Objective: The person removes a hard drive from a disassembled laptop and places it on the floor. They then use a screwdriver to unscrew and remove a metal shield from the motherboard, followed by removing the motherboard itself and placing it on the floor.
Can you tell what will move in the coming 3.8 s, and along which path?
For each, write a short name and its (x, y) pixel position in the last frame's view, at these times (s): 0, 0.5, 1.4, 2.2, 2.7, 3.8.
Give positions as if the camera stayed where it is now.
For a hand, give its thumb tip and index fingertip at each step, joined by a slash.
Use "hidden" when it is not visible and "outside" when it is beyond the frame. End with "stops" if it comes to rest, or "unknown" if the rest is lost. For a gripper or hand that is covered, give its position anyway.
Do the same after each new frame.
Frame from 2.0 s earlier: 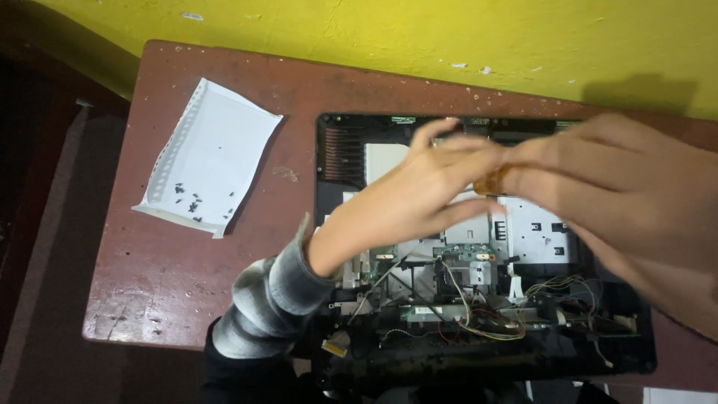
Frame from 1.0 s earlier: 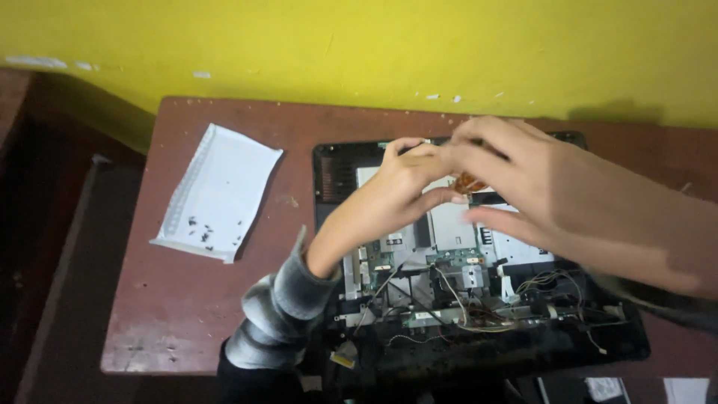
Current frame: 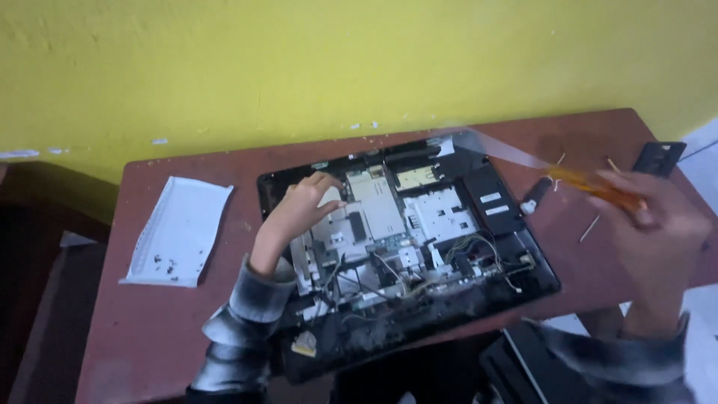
orange-handled screwdriver: (583, 182) (571, 230) (553, 219) stops
silver metal shield plate: (355, 220) (355, 220) (352, 204) (357, 213) (443, 194) outside
left hand: (343, 206)/(341, 190) (342, 226)/(324, 193) (309, 188)/(311, 184) (304, 177)/(307, 162) (359, 227)/(353, 176) (597, 313)/(608, 309)
right hand: (585, 196)/(605, 185) (566, 243)/(583, 247) (404, 238)/(384, 206) (412, 209)/(403, 191) (494, 209)/(489, 179) outside

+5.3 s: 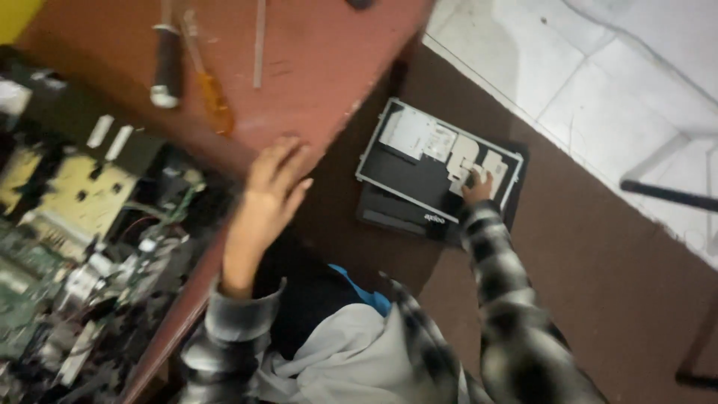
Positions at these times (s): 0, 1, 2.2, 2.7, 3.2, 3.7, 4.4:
silver metal shield plate: (477, 168) (452, 171) stops
left hand: (311, 182)/(307, 153) outside (22, 268)/outside (33, 269)/outside (55, 267)/outside (57, 272)/outside (46, 269)/outside

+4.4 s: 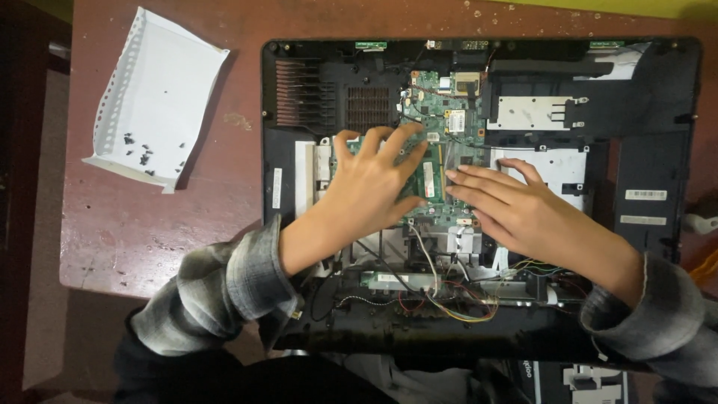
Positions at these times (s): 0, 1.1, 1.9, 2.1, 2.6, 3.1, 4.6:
left hand: (423, 203)/(420, 146) (409, 202)/(414, 144) (422, 203)/(426, 147) (414, 196)/(423, 150) (413, 197)/(421, 148) (410, 194)/(416, 150) (403, 202)/(413, 140)
right hand: (477, 217)/(449, 190) (471, 217)/(443, 187) (450, 220)/(432, 201) (450, 221)/(432, 199) (452, 219)/(431, 197) (461, 219)/(429, 196) (440, 200)/(433, 194)

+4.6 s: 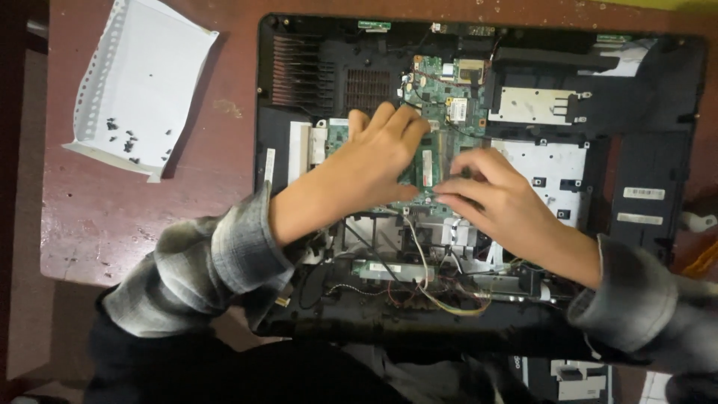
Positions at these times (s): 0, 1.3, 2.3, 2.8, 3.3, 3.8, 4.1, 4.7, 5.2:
left hand: (405, 193)/(419, 129) (405, 191)/(421, 142) (408, 203)/(420, 145) (408, 204)/(414, 132) (407, 200)/(409, 133) (412, 195)/(412, 142) (409, 198)/(416, 137) (404, 195)/(417, 131) (415, 193)/(410, 141)
right hand: (444, 192)/(437, 186) (430, 188)/(443, 186) (431, 194)/(439, 194) (429, 190)/(440, 192) (433, 187)/(445, 167) (430, 191)/(445, 164) (430, 193)/(444, 164) (431, 189)/(441, 151) (427, 194)/(444, 154)

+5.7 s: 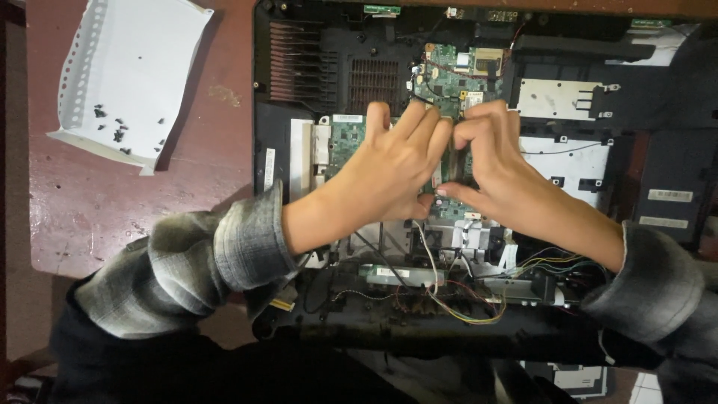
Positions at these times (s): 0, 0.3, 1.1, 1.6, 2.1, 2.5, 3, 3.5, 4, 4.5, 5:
left hand: (429, 191)/(425, 142) (427, 187)/(425, 140) (377, 154)/(373, 92) (373, 150)/(371, 95) (376, 156)/(376, 104) (419, 166)/(425, 136) (437, 177)/(439, 131) (429, 174)/(437, 136) (420, 151)/(439, 143) (417, 146)/(431, 142) (418, 146)/(442, 137)
right hand: (440, 190)/(463, 149) (439, 189)/(464, 148) (449, 159)/(424, 174) (468, 149)/(432, 162) (456, 146)/(442, 124) (458, 188)/(458, 172) (461, 185)/(459, 170) (459, 189)/(457, 171) (465, 191)/(451, 174) (466, 179)/(462, 183) (456, 180)/(474, 187)

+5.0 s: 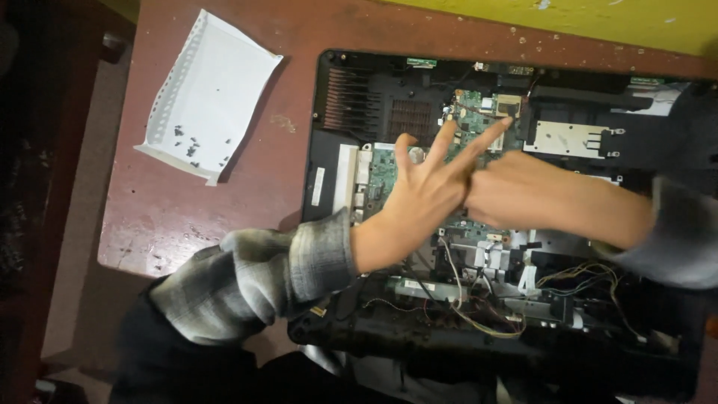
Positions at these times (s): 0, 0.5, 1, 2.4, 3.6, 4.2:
left hand: (446, 177)/(468, 170) (436, 179)/(454, 187) (433, 176)/(454, 179) (426, 173)/(443, 185) (432, 172)/(452, 174) (442, 216)/(466, 149)
right hand: (479, 210)/(496, 217) (501, 220)/(476, 193) (502, 230)/(466, 194) (497, 217)/(478, 176) (496, 214)/(471, 166) (486, 188)/(484, 178)

